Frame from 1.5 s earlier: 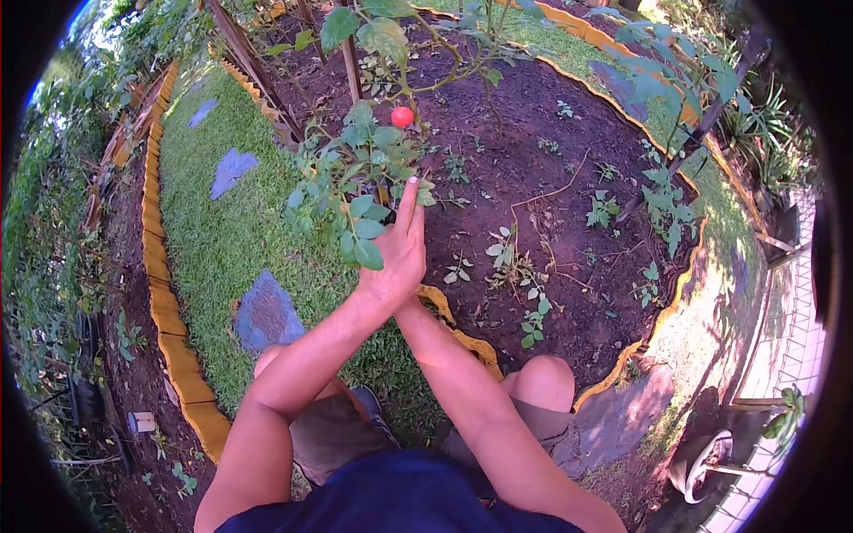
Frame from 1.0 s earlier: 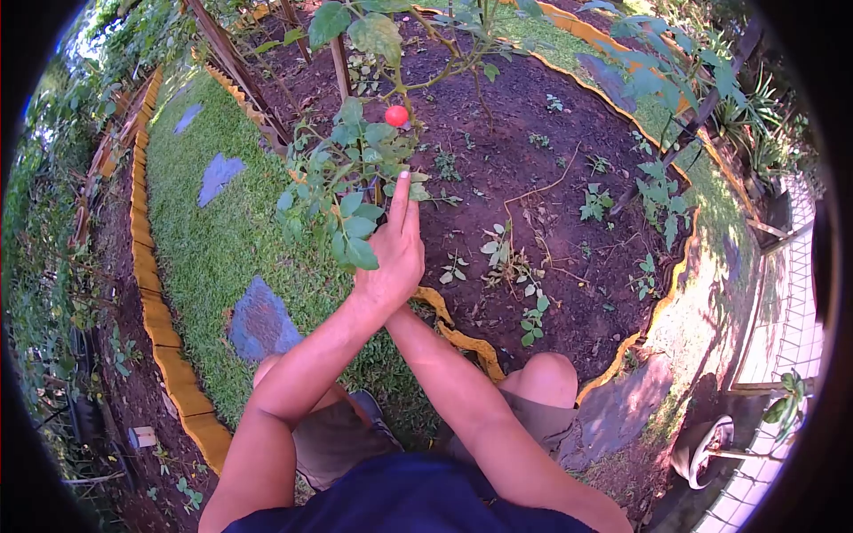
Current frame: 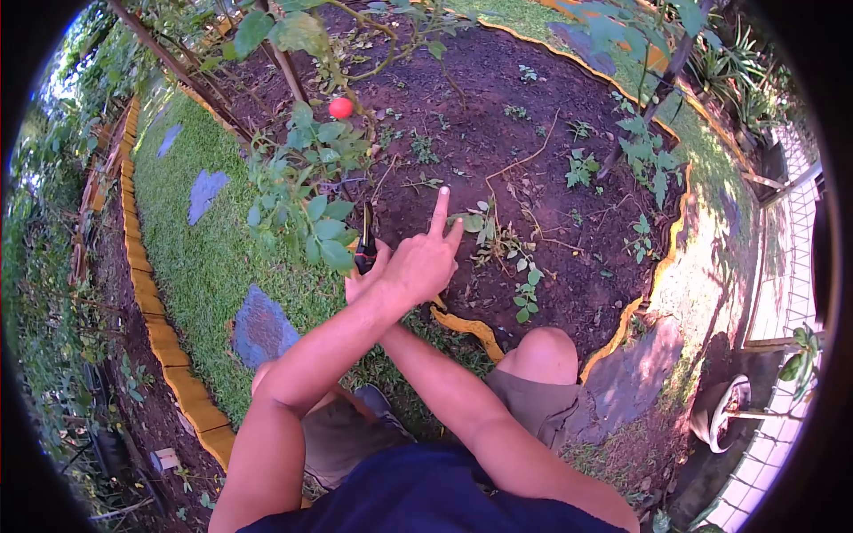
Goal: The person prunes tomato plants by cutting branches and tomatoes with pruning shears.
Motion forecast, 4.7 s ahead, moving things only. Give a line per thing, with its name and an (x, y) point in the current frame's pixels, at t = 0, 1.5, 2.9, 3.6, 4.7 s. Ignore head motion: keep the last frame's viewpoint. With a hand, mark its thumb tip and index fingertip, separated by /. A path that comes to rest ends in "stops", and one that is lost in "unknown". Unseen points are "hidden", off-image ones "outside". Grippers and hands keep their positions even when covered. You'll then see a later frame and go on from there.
black-handled pruning shears: (365, 248) (366, 206) (382, 261) (369, 217) (361, 207)
left hand: (456, 260)/(458, 224) (341, 166)/(356, 144) (360, 391)/(376, 347) (289, 200)/(288, 192) (288, 203)/(287, 198)
right hand: (345, 261)/(374, 240) (360, 230)/(383, 192) (360, 260)/(376, 242) (362, 227)/(366, 195) (357, 223)/(361, 213)

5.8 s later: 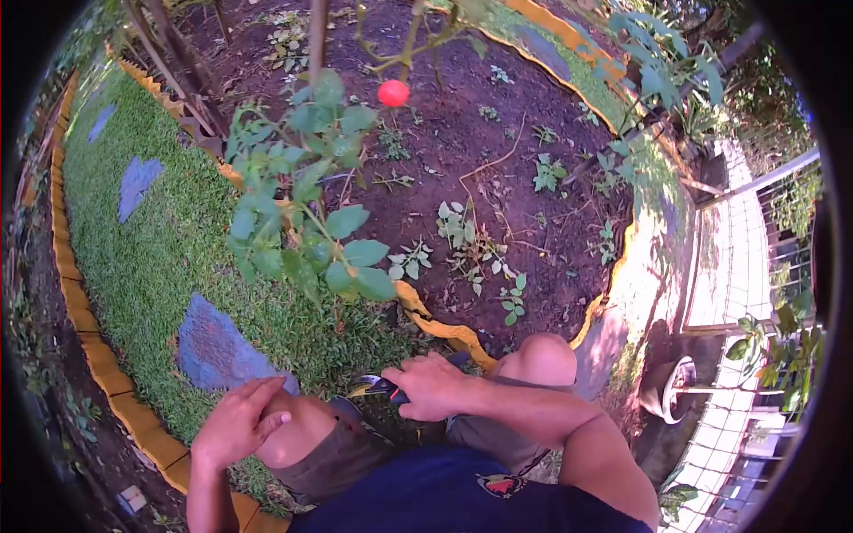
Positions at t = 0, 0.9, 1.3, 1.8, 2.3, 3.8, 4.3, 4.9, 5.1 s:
black-handled pruning shears: (386, 388) (394, 385) (432, 423) (572, 396) hidden outside outside (760, 174) (740, 315)
left hand: (289, 422)/(278, 382) (287, 391)/(280, 386) (290, 425)/(285, 417) outside/(375, 511) unknown
right hand: (407, 408)/(391, 377) (412, 409)/(404, 395) (424, 476)/(407, 463) (570, 412)/(560, 388) outside/(649, 532) outside outside (767, 175)/(744, 164) (745, 322)/(723, 309)

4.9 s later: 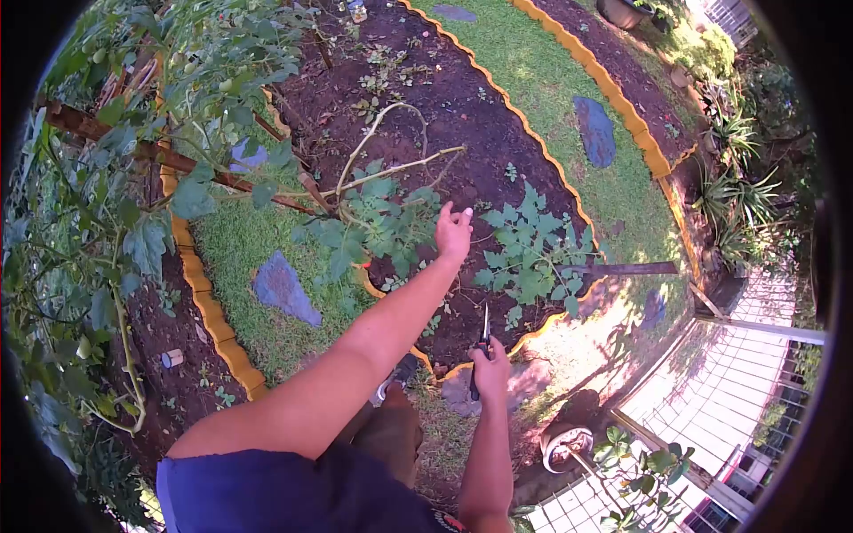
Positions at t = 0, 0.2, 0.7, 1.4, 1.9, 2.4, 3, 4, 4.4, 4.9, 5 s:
black-handled pruning shears: (482, 348) (463, 389) (440, 210) (418, 191) (433, 180) (388, 160) (386, 169) (440, 168) (485, 375) hidden hidden
left hand: (467, 209)/(452, 202) (467, 225)/(463, 216) (413, 191)/(384, 169) (410, 196)/(389, 171) (326, 252)/(331, 248) (322, 164)/(321, 157) (353, 163)/(358, 161) (334, 169)/(336, 170) (306, 289)/(306, 291) (390, 372)/(398, 322) (350, 408)/(358, 370)
right hand: (475, 350)/(482, 339) (453, 390)/(459, 381) (437, 235)/(449, 221) (419, 212)/(425, 201) (440, 213)/(449, 184) (401, 195)/(408, 169) (398, 202)/(398, 170) (440, 198)/(455, 166) (474, 383)/(492, 367) (429, 511)/(431, 514) (430, 509)/(432, 510)

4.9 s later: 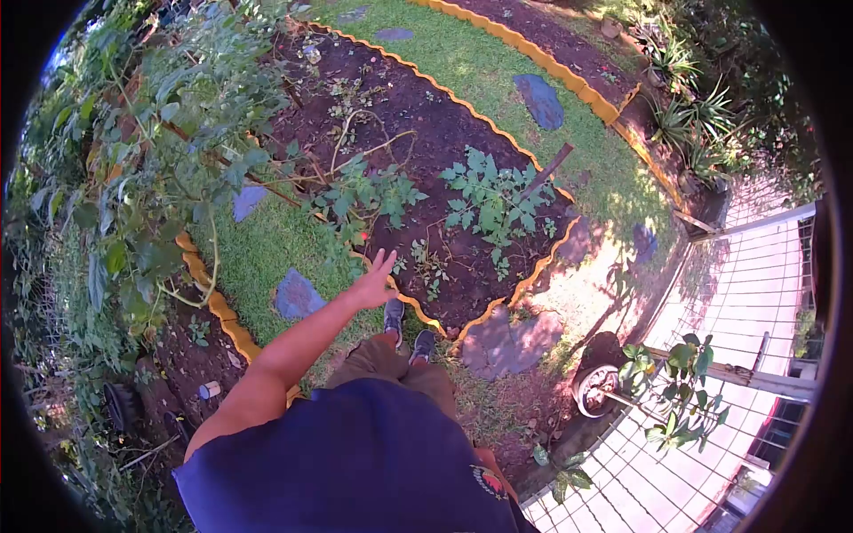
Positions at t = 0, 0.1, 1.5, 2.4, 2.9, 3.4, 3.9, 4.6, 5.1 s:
black-handled pruning shears: hidden hidden hidden (201, 172) (213, 160) (205, 198) (205, 204) (208, 161) (213, 163)
left hand: (392, 295)/(389, 253) (369, 343)/(371, 310) (219, 380)/(224, 379) (193, 139)/(201, 139) (211, 145)/(215, 145) (199, 195)/(202, 193) (232, 165)/(235, 162) (219, 167)/(221, 161) (217, 164)/(220, 157)
right hand: (466, 449)/(470, 455) (467, 447)/(469, 449) (314, 384)/(331, 386) (198, 168)/(202, 170) (206, 158)/(221, 157) (199, 199)/(207, 199) (199, 203)/(209, 204) (209, 153)/(212, 161) (213, 154)/(216, 164)

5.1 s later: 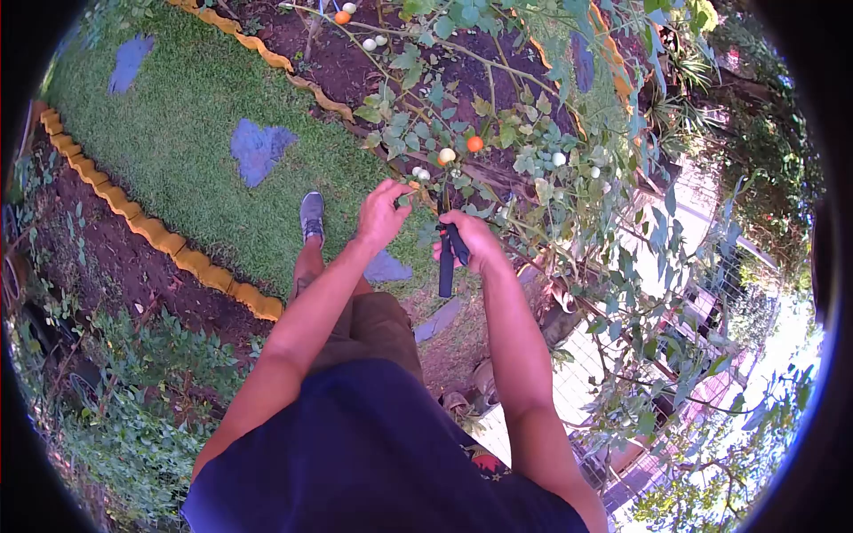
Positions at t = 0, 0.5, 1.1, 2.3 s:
black-handled pruning shears: (448, 233) (454, 226) (459, 221) (465, 342)
small green tomato leaf: (405, 199) (408, 203) (399, 202) (377, 235)
left hand: (407, 207)/(408, 191) (408, 207)/(414, 195) (398, 209)/(406, 192) (386, 244)/(390, 234)
right hand: (442, 215)/(442, 229) (441, 203)/(446, 217) (447, 205)/(453, 216) (462, 337)/(457, 336)

